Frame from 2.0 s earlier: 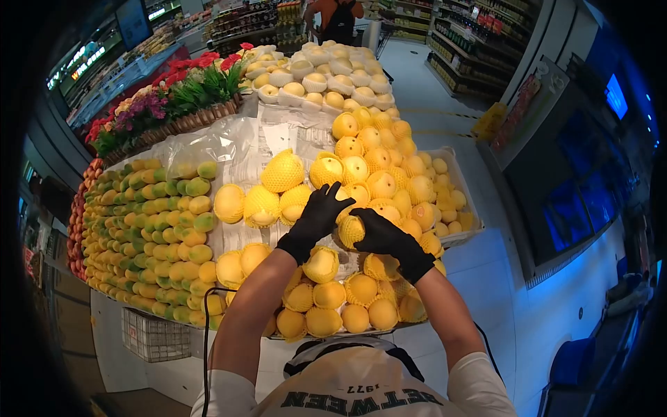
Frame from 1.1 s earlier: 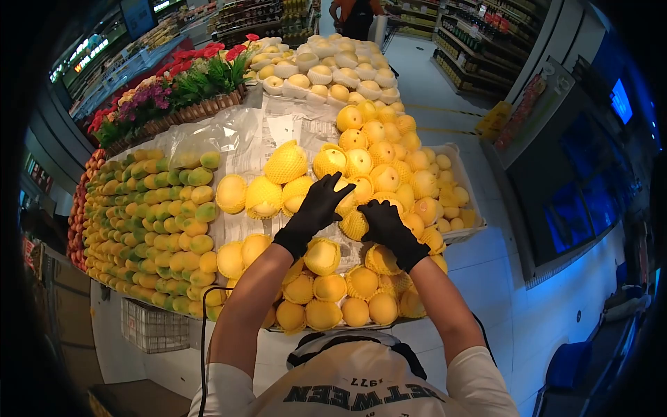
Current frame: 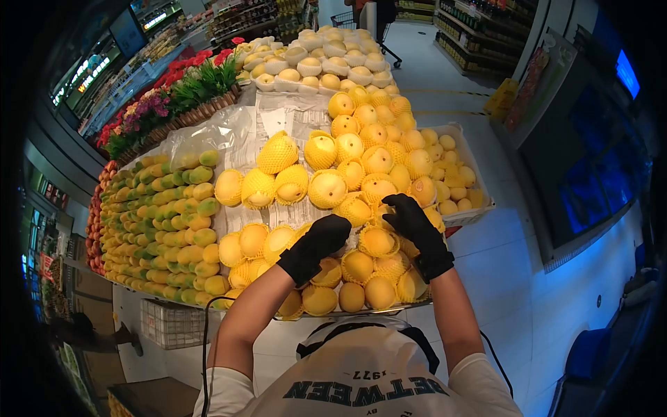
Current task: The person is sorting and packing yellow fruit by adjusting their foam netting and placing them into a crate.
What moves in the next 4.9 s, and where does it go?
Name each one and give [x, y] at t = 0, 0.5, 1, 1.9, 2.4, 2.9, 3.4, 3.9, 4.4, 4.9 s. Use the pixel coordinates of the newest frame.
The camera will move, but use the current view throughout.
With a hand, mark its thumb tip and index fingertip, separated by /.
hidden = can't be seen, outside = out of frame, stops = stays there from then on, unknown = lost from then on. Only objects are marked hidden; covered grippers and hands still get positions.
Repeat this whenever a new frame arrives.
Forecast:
large yellow mango in foam net: [327, 189] [327, 189] [327, 189] [327, 189] [327, 189] [314, 206] [314, 205] [309, 192] [325, 235] [327, 251]
left hand: [345, 238]/[346, 233] [354, 223]/[357, 209] [363, 210]/[368, 200] [314, 206]/[311, 194] [286, 262]/[283, 255] [288, 273]/[286, 265] [298, 216]/[295, 203] [296, 202]/[297, 201] [303, 244]/[299, 227] [312, 262]/[310, 255]
right hand: [385, 217]/[386, 202] [399, 220]/[399, 207] [398, 230]/[396, 204] [429, 233]/[428, 220] [404, 238]/[404, 220] [322, 215]/[326, 186] [312, 216]/[323, 190] [308, 207]/[321, 166] [331, 263]/[340, 215] [334, 276]/[347, 230]

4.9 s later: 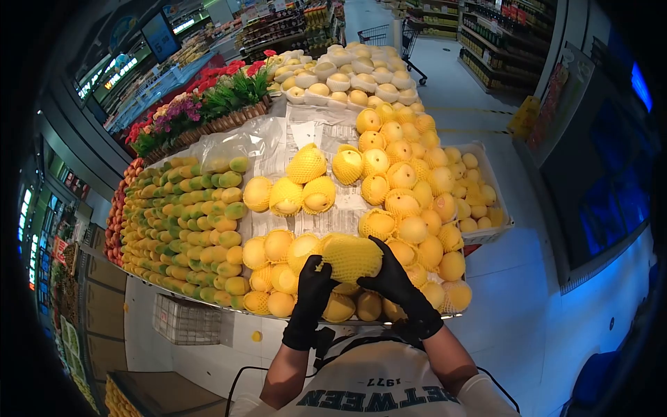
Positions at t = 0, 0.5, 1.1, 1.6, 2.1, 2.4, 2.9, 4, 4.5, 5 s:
large yellow mango in foam net: [350, 259] [343, 263] [345, 266] [346, 263] [349, 255] [354, 235] [342, 242] [348, 248] [344, 252] [349, 249]
left hand: [335, 268]/[333, 262] [326, 279]/[322, 272] [323, 269]/[323, 264] [331, 270]/[329, 262] [318, 258]/[317, 249] [324, 262]/[321, 247] [317, 255]/[317, 244] [317, 255]/[316, 237] [329, 254]/[325, 230] [329, 258]/[328, 242]
right hand: [355, 282]/[370, 239] [350, 288]/[361, 243] [351, 289]/[363, 248] [366, 282]/[364, 252] [361, 265]/[363, 239] [357, 247]/[361, 219] [346, 257]/[352, 225] [358, 260]/[365, 222] [350, 273]/[356, 227] [348, 269]/[359, 224]

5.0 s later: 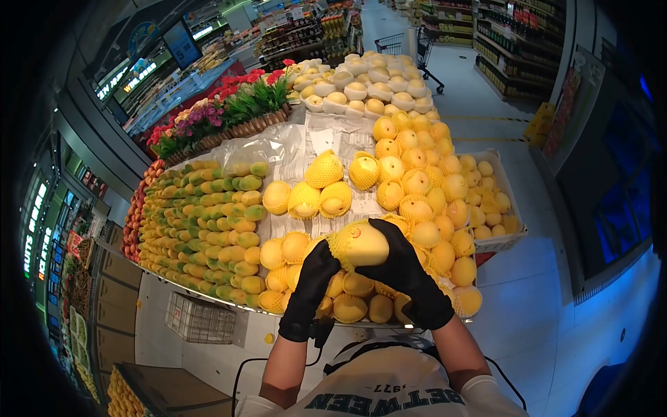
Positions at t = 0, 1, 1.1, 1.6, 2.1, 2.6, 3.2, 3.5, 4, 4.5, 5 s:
large yellow mango in foam net: [360, 246] [343, 247] [341, 246] [355, 244] [367, 239] [377, 212] [396, 272] [420, 276] [430, 278] [436, 277] [443, 271]
yellow mango in foam net: hidden hidden hidden hidden hidden hidden [342, 251] [342, 251] [342, 251] [357, 249] [370, 250]
left hand: [342, 257]/[342, 243] [336, 260]/[338, 246] [335, 259]/[338, 244] [352, 257]/[346, 231] [339, 249]/[340, 241] [374, 230]/[368, 205] [394, 294]/[400, 251] [388, 278]/[388, 249] [348, 270]/[368, 236] [365, 262]/[369, 234] [378, 271]/[367, 238]
right hand: [359, 267]/[371, 225] [370, 254]/[374, 241] [365, 255]/[368, 241] [379, 247]/[367, 226] [375, 254]/[380, 220] [374, 237]/[396, 199] [407, 298]/[399, 252] [429, 291]/[435, 263] [439, 292]/[445, 269] [445, 289]/[451, 265] [452, 282]/[455, 260]

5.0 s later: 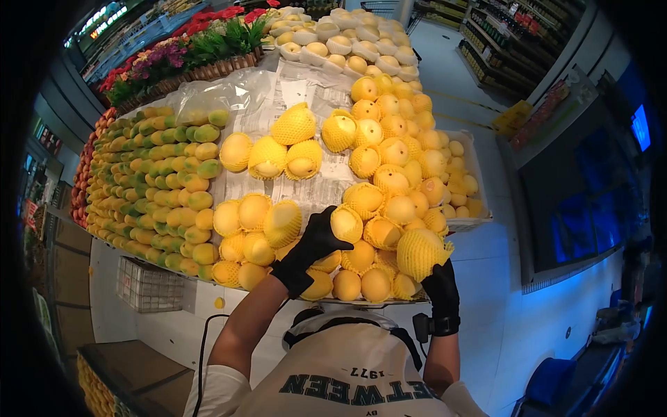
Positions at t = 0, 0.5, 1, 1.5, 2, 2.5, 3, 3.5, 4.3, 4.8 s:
large yellow mango in foam net: [422, 254] [419, 249] [407, 251] [384, 256] [350, 249] [301, 233] [306, 219] [303, 218] [311, 220] [312, 218]
left hand: [351, 247]/[340, 208] [360, 247]/[343, 207] [342, 250]/[327, 217] [282, 241]/[261, 216] [304, 224]/[308, 208] [289, 231]/[297, 217] [288, 227]/[291, 215] [290, 225]/[293, 215] [304, 226]/[322, 191] [322, 211]/[322, 201]
right hand: [432, 268]/[435, 243] [431, 261]/[431, 237] [427, 259]/[417, 246] [401, 268]/[395, 250] [365, 264]/[366, 238] [291, 237]/[326, 226] [293, 223]/[323, 215] [294, 233]/[319, 212] [319, 245]/[326, 236] [306, 236]/[322, 229]

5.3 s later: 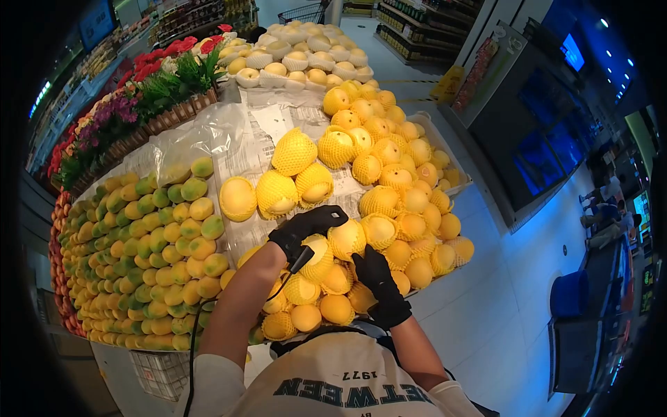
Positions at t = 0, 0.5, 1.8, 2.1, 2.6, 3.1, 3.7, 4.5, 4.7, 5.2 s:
left hand: [344, 220]/[346, 223] [337, 213]/[337, 209] [275, 279]/[273, 275] [305, 306]/[317, 317] [385, 331]/[384, 325] [417, 365]/[419, 363] [415, 350]/[423, 355] [421, 302]/[414, 298] [420, 304]/[413, 298] [416, 308]/[415, 307]
right hand: [353, 255]/[362, 253] [361, 258]/[369, 251] [422, 222]/[419, 225] [441, 215]/[444, 224] [444, 242]/[441, 240] [468, 260]/[472, 262] [473, 239]/[471, 240] [460, 225]/[461, 226] [457, 225]/[456, 227] [459, 219]/[458, 223]

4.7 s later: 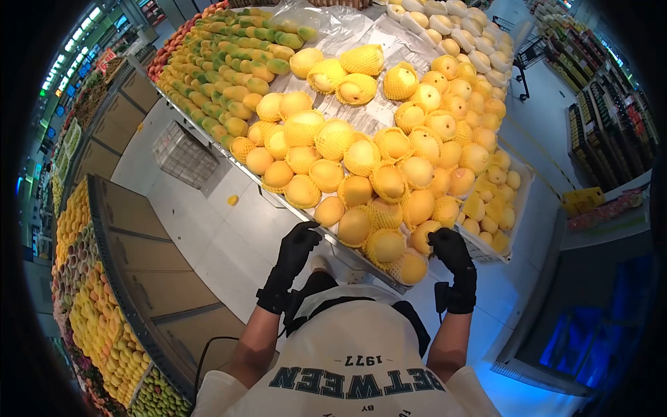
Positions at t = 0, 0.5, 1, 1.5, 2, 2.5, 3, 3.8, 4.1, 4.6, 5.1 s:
large yellow mango in foam net: [335, 139] [335, 139] [335, 139] [335, 139] [335, 139] [335, 139] [335, 139] [336, 137] [334, 137] [330, 132] [323, 98]
left hand: [315, 235]/[318, 227] [309, 234]/[312, 237] [288, 200]/[289, 212] [272, 140]/[271, 126] [273, 131]/[276, 118] [256, 124]/[246, 126] [303, 119]/[306, 107] [323, 134]/[341, 118] [321, 133]/[336, 127] [308, 133]/[339, 106] [308, 84]/[330, 80]
right hand: [430, 236]/[432, 242] [436, 230]/[434, 236] [434, 218]/[434, 227] [365, 169]/[366, 173] [328, 139]/[333, 142] [388, 175]/[383, 189] [355, 169]/[359, 173] [323, 147]/[333, 148] [319, 148]/[334, 151] [315, 148]/[329, 152] [321, 118]/[329, 112]

